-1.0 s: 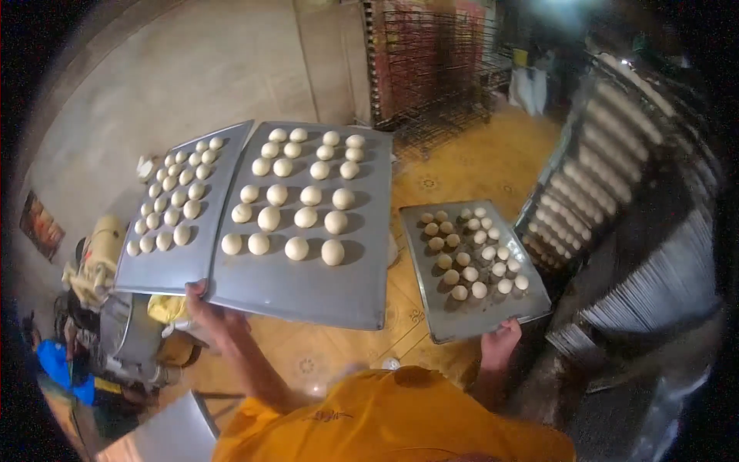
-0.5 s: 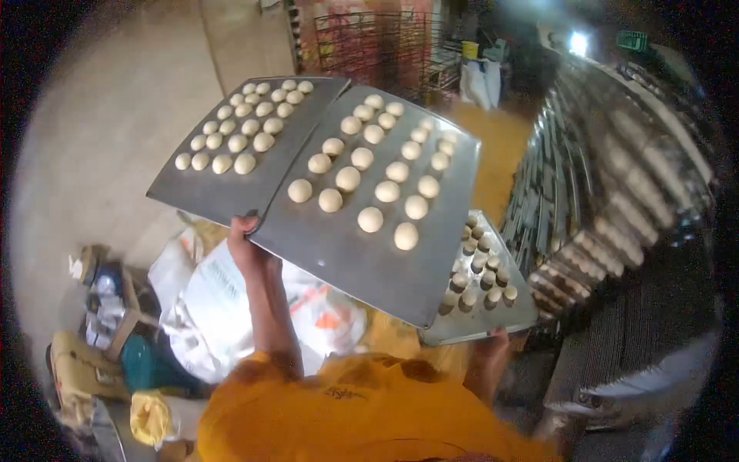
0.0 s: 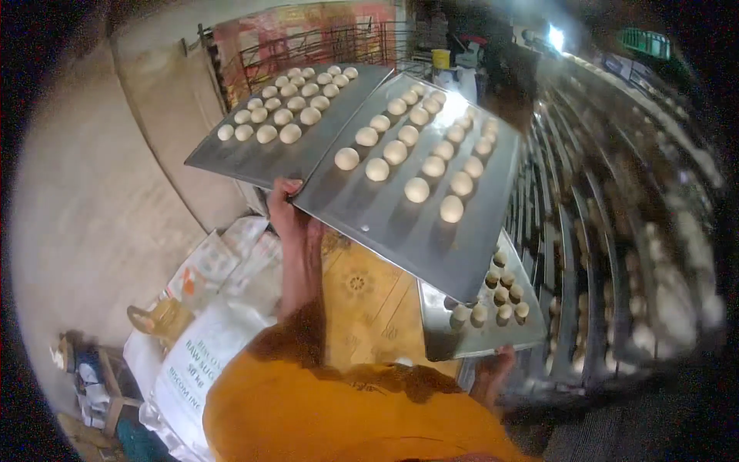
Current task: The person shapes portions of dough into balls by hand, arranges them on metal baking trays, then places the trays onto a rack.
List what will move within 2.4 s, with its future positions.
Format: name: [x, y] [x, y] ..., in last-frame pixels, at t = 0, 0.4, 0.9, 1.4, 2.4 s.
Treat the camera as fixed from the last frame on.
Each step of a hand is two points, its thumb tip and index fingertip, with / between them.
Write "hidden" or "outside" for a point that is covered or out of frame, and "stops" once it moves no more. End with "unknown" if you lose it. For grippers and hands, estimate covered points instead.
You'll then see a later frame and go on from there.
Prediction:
metal baking tray of dough balls: [286, 121] outside hidden hidden hidden
metal baking tray of dough balls: [416, 173] outside hidden hidden hidden
metal baking tray of dough balls: [483, 298] [550, 258] hidden hidden hidden
left hand: [294, 184]/[296, 181] [222, 23]/[231, 25] unknown
right hand: [500, 345]/[500, 330] [583, 356]/[576, 339] unknown

